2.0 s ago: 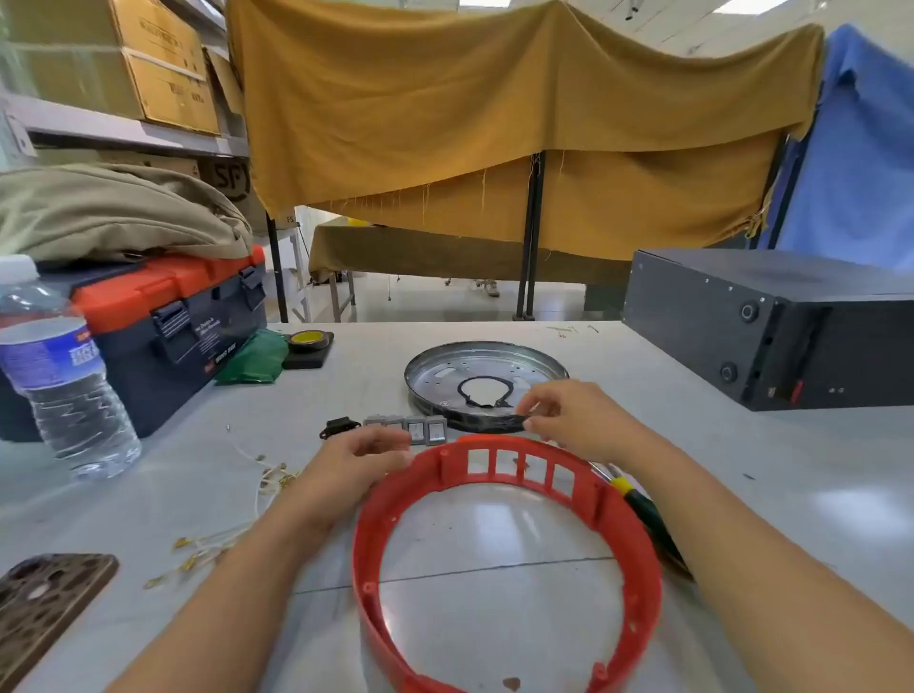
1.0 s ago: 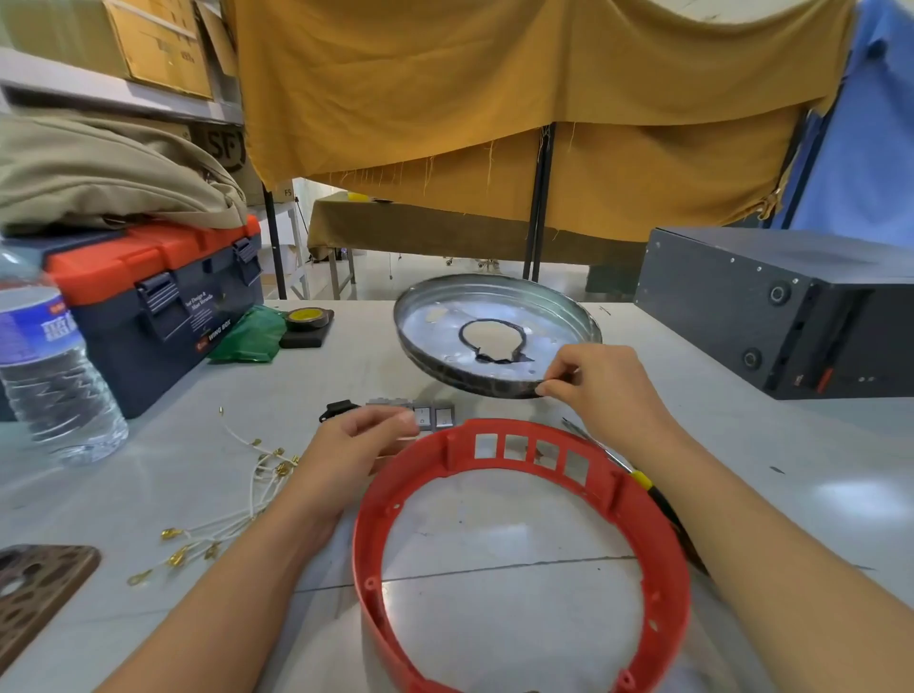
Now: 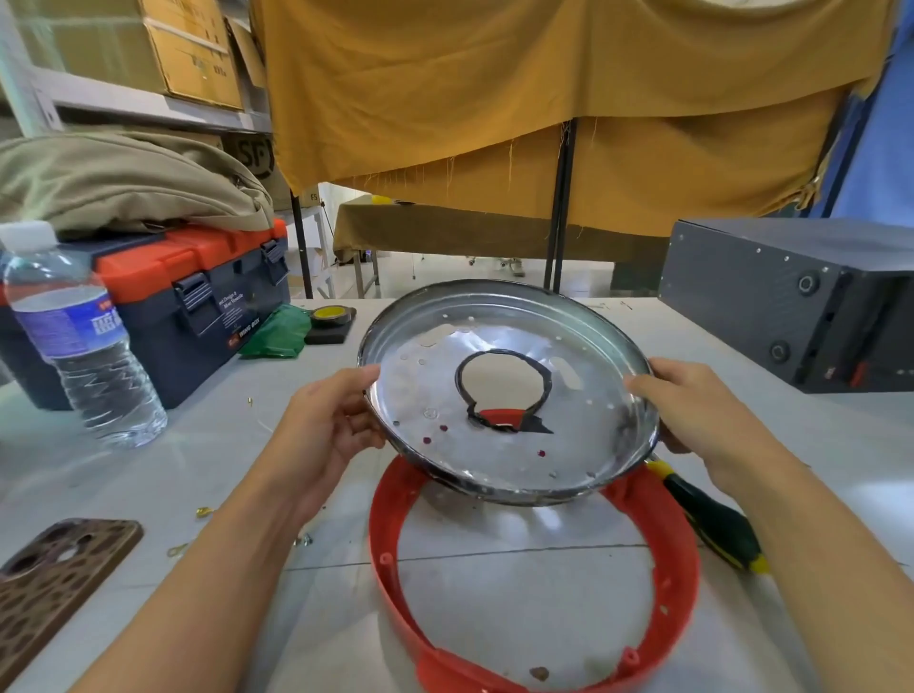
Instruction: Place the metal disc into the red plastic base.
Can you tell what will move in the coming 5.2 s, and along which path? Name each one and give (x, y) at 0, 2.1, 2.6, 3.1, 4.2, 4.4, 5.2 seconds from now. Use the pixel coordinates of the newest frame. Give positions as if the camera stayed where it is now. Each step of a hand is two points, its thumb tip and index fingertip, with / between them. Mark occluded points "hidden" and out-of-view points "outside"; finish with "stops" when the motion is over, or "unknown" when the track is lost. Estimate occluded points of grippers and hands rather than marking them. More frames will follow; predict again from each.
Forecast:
round perforated metal disc: (507, 391) (473, 396) (471, 396) (468, 395) (470, 400) (470, 406) (478, 418)
red plastic ring base: (531, 564) (415, 574) (428, 586) (416, 581) (421, 580) (425, 582) (436, 603)
left hand: (379, 368)/(408, 381) (321, 338)/(358, 352) unknown
right hand: (628, 385)/(621, 403) (610, 360)/(588, 382) (608, 361)/(592, 386) (610, 360)/(595, 386) (613, 367)/(603, 387) (613, 377)/(609, 401) (626, 395)/(622, 417)

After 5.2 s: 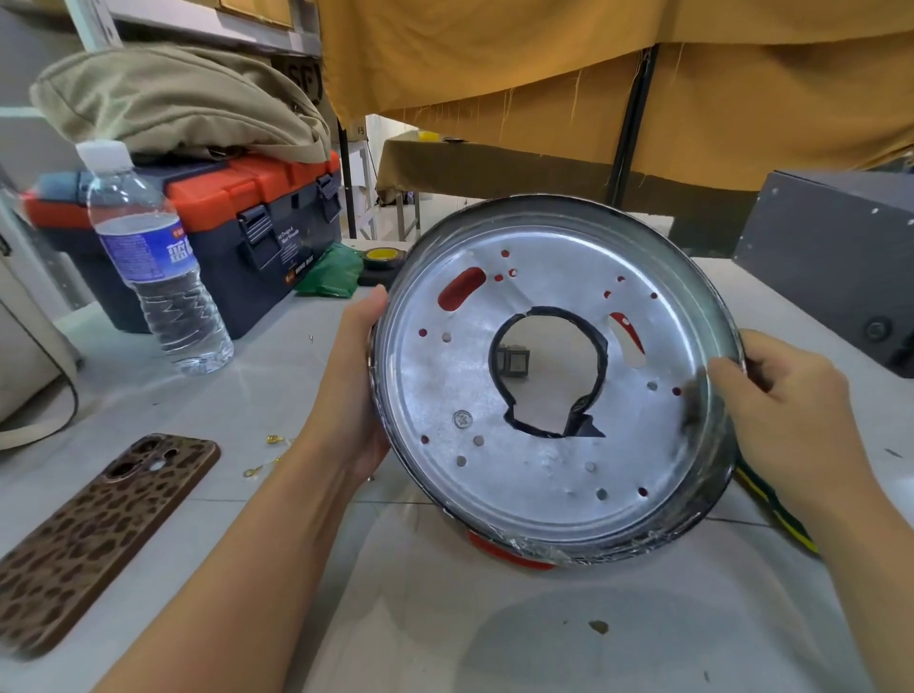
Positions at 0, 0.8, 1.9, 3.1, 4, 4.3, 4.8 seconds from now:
round perforated metal disc: (553, 376) (563, 387) (568, 393) (573, 436) (579, 463) stops
red plastic ring base: (514, 554) (523, 564) (541, 573) (554, 615) (557, 621) stops
left hand: (397, 288)/(453, 307) (407, 307)/(450, 340) (407, 312)/(459, 333) (421, 359)/(467, 388) (422, 372)/(432, 429) (429, 368)/(423, 429) (423, 361)/(419, 428)
right hand: (716, 365)/(707, 387) (725, 366)/(712, 384) (728, 376)/(707, 382) (729, 417)/(714, 427) (725, 451)/(710, 460) (724, 447)/(700, 446) (721, 447)/(684, 422)

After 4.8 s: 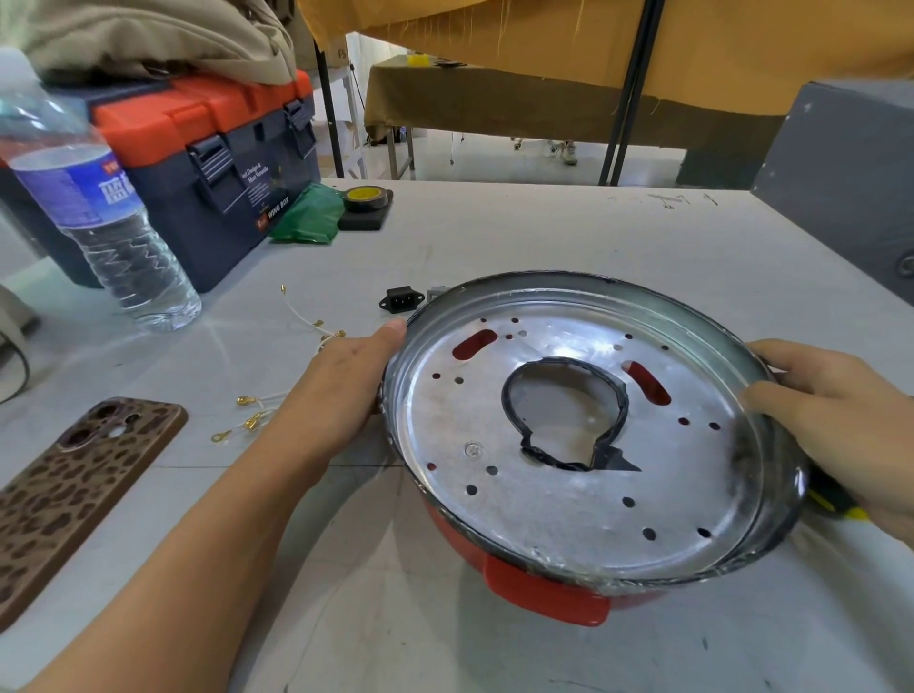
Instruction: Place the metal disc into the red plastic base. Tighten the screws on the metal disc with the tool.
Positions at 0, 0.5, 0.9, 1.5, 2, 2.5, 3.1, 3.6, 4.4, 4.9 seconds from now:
slim silver screwdriver: hidden hidden hidden hidden hidden (775, 309) (583, 256) (598, 300) (610, 293) (615, 289)
small silver screw: hidden hidden hidden hidden hidden (439, 325) (441, 374) (436, 446) (432, 465) hidden
left hand: (401, 311)/(402, 385) (354, 395)/(368, 395) (359, 438)/(364, 444) (367, 422)/(358, 434) (366, 341)/(364, 339) (433, 322)/(456, 314) (441, 372)/(458, 371) (444, 437)/(467, 443) (434, 452)/(447, 459) (436, 455)/(445, 467)
right hand: (733, 399)/(693, 374) (783, 309)/(709, 354) (810, 303)/(730, 359) (781, 377)/(753, 372) (765, 389)/(742, 391) (782, 312)/(775, 299) (625, 245)/(599, 248) (613, 283)/(573, 285) (621, 275)/(589, 282) (623, 271)/(592, 280)

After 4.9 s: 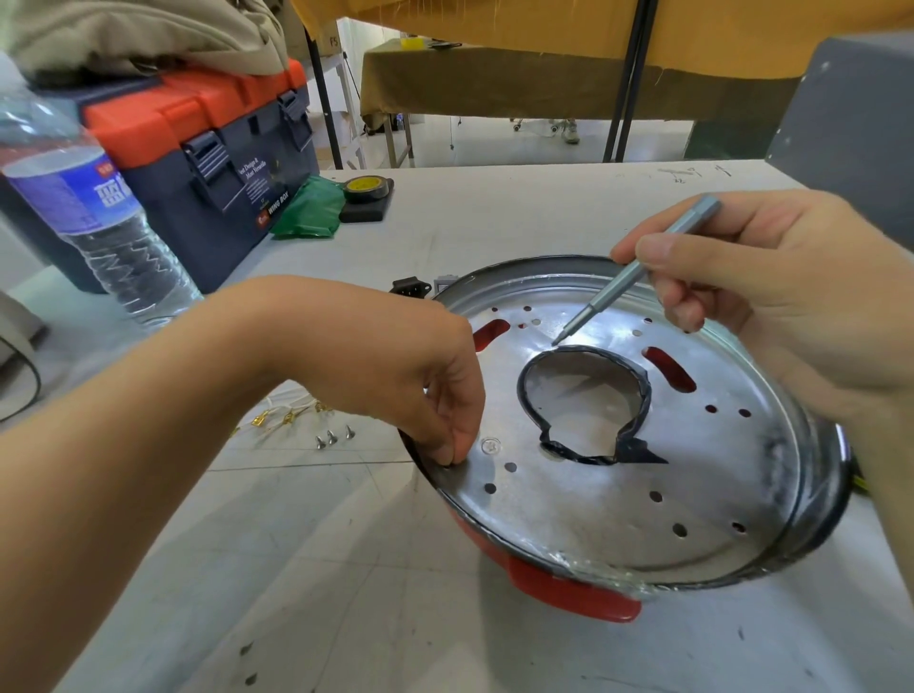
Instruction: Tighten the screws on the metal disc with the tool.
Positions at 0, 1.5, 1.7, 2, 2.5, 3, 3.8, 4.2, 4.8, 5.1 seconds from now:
slim silver screwdriver: (636, 270) (493, 379) (486, 384) (478, 383) (468, 391) (447, 396) (452, 398) (451, 408) (450, 414) (448, 416)
left hand: (452, 450)/(462, 462) (455, 451)/(459, 453) (456, 448)/(461, 450) (457, 425)/(472, 419) (437, 345)/(425, 313) (440, 342)/(463, 338) (436, 355)/(465, 342) (440, 338)/(469, 338) (441, 344)/(468, 334) (443, 343)/(467, 342)
right hand: (644, 250)/(611, 261) (486, 371)/(468, 381) (479, 378)/(462, 388) (468, 374)/(456, 388) (455, 378)/(440, 394) (410, 374)/(445, 388) (427, 405)/(449, 405) (394, 397)/(458, 391) (396, 397)/(463, 393) (392, 396)/(449, 384)

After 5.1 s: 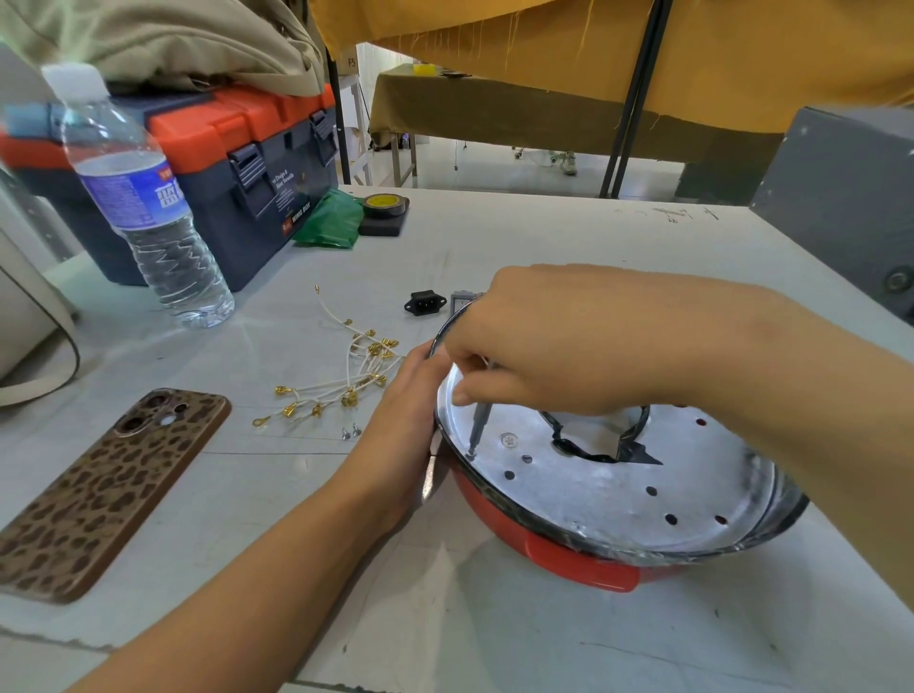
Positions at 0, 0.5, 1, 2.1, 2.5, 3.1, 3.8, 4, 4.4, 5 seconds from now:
slim silver screwdriver: (483, 407) (482, 412) (486, 395) (484, 414) (483, 410) (481, 421) (477, 427) (476, 431) (480, 391) (595, 307)
small silver screw: (473, 454) (473, 451) (472, 454) (474, 452) (474, 456) (472, 456) (473, 457) (471, 463) (473, 478) (473, 478)
left hand: (469, 349)/(486, 350) (456, 345)/(481, 349) (460, 340)/(482, 350) (454, 341)/(484, 346) (458, 351)/(485, 350) (456, 340)/(481, 346) (467, 354)/(487, 341) (469, 347)/(486, 351) (452, 340)/(491, 350) (372, 333)/(405, 337)
right hand: (434, 388)/(487, 380) (429, 389)/(506, 371) (467, 402)/(487, 400) (455, 399)/(508, 394) (466, 398)/(503, 401) (459, 394)/(502, 391) (463, 385)/(500, 385) (464, 383)/(489, 387) (455, 384)/(465, 387) (563, 307)/(563, 360)

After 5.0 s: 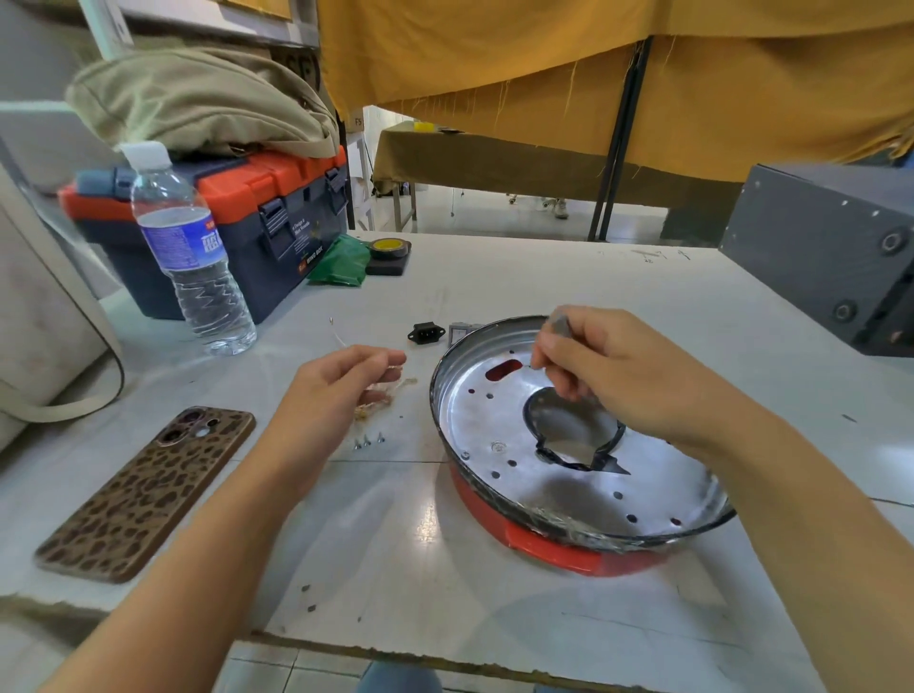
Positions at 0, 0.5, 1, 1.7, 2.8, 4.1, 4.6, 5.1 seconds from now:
red plastic ring base: (557, 553) (555, 553) (545, 549) (543, 541) (548, 542) stops
slim silver screwdriver: (563, 329) (585, 429) (561, 423) (561, 360) (551, 414) (624, 406) (628, 443) (626, 455)
small silver screw: hidden hidden (413, 382) (513, 387) hidden hidden hidden hidden
left hand: (383, 354)/(410, 357) (385, 434)/(388, 430) (404, 385)/(410, 386) (502, 391)/(514, 380) (439, 379)/(463, 373) (644, 532)/(639, 437) (640, 535)/(636, 461) (641, 536)/(619, 466)
right hand: (538, 329)/(539, 371) (546, 453)/(574, 475) (533, 456)/(582, 453) (509, 381)/(530, 408) (523, 423)/(560, 439) (591, 442)/(603, 450) (606, 501)/(619, 499) (612, 513)/(633, 505)

